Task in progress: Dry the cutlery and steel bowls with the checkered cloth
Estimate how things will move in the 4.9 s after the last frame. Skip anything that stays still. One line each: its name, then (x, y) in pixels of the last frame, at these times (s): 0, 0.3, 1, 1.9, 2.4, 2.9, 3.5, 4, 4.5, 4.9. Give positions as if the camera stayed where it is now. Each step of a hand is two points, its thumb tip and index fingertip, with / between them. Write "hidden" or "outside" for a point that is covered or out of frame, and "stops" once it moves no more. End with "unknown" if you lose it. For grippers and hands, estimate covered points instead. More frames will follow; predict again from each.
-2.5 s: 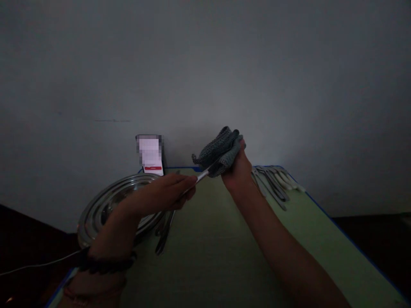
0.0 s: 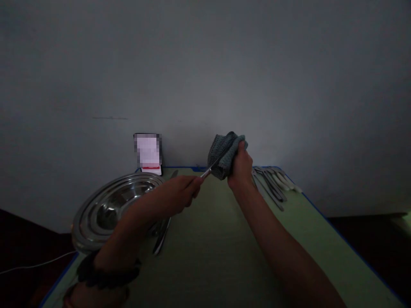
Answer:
grey-green checkered cloth: (225, 153) (201, 167) (211, 162) (207, 152) (209, 146) (209, 146) (208, 146) (221, 147) (218, 152) (231, 148)
steel table knife: (209, 170) (199, 167) (216, 165) (213, 156) (216, 149) (228, 140) (222, 145) (213, 165) (206, 173) (211, 178)
left hand: (206, 181)/(195, 198) (200, 185)/(199, 190) (198, 202)/(197, 203) (203, 175)/(198, 187) (204, 174)/(199, 185) (199, 170)/(198, 186) (201, 169)/(192, 187) (204, 183)/(198, 197) (198, 193)/(182, 210) (200, 204)/(192, 215)
right hand: (243, 139)/(230, 145) (215, 149)/(203, 162) (228, 146)/(217, 149) (217, 143)/(211, 142) (202, 148)/(200, 153) unknown

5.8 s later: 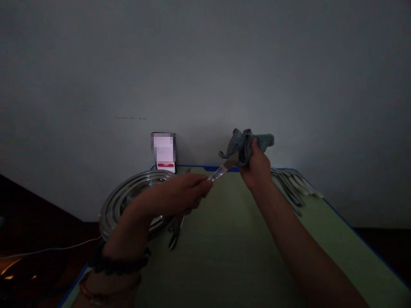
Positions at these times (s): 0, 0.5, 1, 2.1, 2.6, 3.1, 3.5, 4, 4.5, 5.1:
grey-green checkered cloth: (245, 146) (215, 174) (224, 180) stops
steel table knife: (219, 173) (200, 169) (220, 176) (263, 195) (258, 188) (261, 192) (260, 191) (261, 193) stops
left hand: (214, 188)/(202, 200) (204, 168)/(205, 183) (225, 178)/(221, 194) (263, 187)/(257, 195) (257, 182)/(253, 188) (260, 184)/(256, 190) (257, 185)/(256, 178) (260, 187)/(257, 179) (257, 193)/(256, 180) (265, 194)/(258, 179)
right hand: (253, 137)/(243, 140) (209, 167)/(206, 171) (227, 165)/(220, 164) (273, 194)/(265, 191) (273, 194)/(263, 187) (273, 194)/(263, 187) (271, 196)/(263, 187) (271, 195)/(263, 185) (274, 197)/(263, 187) (271, 197)/(265, 185)

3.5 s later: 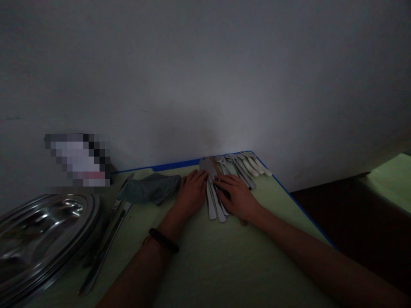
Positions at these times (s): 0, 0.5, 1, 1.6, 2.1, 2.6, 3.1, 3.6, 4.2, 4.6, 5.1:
grey-green checkered cloth: (152, 189) (152, 189) (152, 189) (152, 189) (152, 189) (152, 189) (152, 189) (138, 201) (166, 171) (183, 190) (181, 209)
steel table knife: (209, 188) (210, 190) (210, 190) (212, 189) (213, 189) (212, 189) (207, 197) stops
steel table knife: (116, 230) (116, 230) (116, 230) (116, 230) (116, 230) (116, 230) (116, 230) (125, 232) (138, 221) (154, 215) (151, 211)
left hand: (205, 181)/(208, 173) (209, 184)/(208, 174) (206, 190)/(208, 175) (214, 190)/(209, 174) (216, 190)/(208, 172) (212, 188)/(208, 173) (205, 188)/(204, 174) (132, 233)/(138, 231) (142, 225)/(152, 217) (141, 225)/(149, 222) unknown
right hand: (218, 191)/(212, 182) (218, 191)/(212, 181) (222, 191)/(212, 183) (219, 192)/(215, 179) (225, 187)/(215, 180) (225, 188)/(214, 182) (226, 187)/(215, 180) (171, 200)/(162, 187) (179, 175)/(182, 170) (183, 176)/(177, 164) (177, 209)/(179, 190)

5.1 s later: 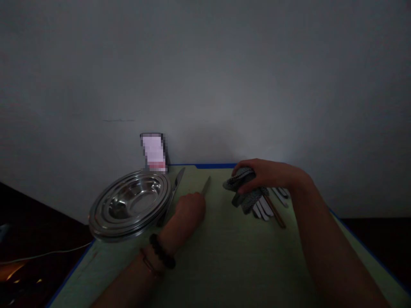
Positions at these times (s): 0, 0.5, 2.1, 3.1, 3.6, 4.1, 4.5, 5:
grey-green checkered cloth: (246, 188) (241, 158) (228, 148) (247, 143) (231, 154) (235, 159) (239, 164) (235, 161)
steel table knife: (199, 195) (201, 189) (219, 159) (220, 163) (216, 169) (227, 163) (236, 158) (232, 162)
right hand: (237, 190)/(233, 179) (245, 145)/(241, 148) (239, 122)/(211, 128) (265, 128)/(248, 126) (243, 135)/(236, 135) unknown

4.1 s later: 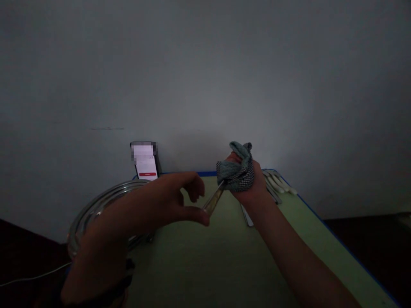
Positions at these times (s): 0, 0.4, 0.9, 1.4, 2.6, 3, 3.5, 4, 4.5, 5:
grey-green checkered cloth: (228, 169) (232, 174) (228, 171) (244, 155) (230, 160) (219, 160) (202, 172) (202, 175) stops
steel table knife: (221, 173) (229, 169) (225, 173) (220, 180) (212, 190) (210, 185) (208, 182) stops
left hand: (210, 222)/(201, 201) (223, 200)/(204, 197) (224, 195)/(214, 210) (196, 211)/(188, 228) (221, 208)/(210, 193) (222, 186)/(212, 179) (209, 197)/(208, 188) (209, 197)/(207, 189) (208, 197)/(205, 192) (209, 201)/(210, 190)

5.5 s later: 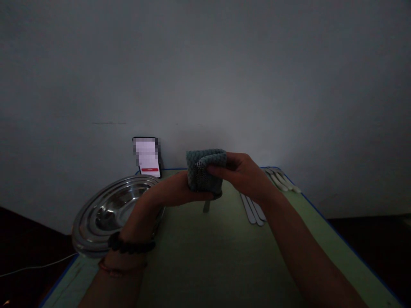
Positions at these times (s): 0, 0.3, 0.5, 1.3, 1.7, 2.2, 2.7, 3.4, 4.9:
left hand: (212, 198)/(214, 188) (213, 189)/(209, 185) (212, 189)/(210, 185) (211, 190)/(208, 187) (210, 188)/(205, 187) (210, 185)/(207, 184) (209, 187)/(204, 185) (208, 190)/(208, 186) (210, 186)/(205, 188)
right hand: (208, 170)/(201, 163) (209, 169)/(204, 163) (208, 171)/(203, 164) (210, 163)/(212, 170) (212, 161)/(211, 165) (213, 158)/(206, 155) (211, 160)/(208, 163) (208, 165)/(207, 169) (213, 160)/(213, 166)

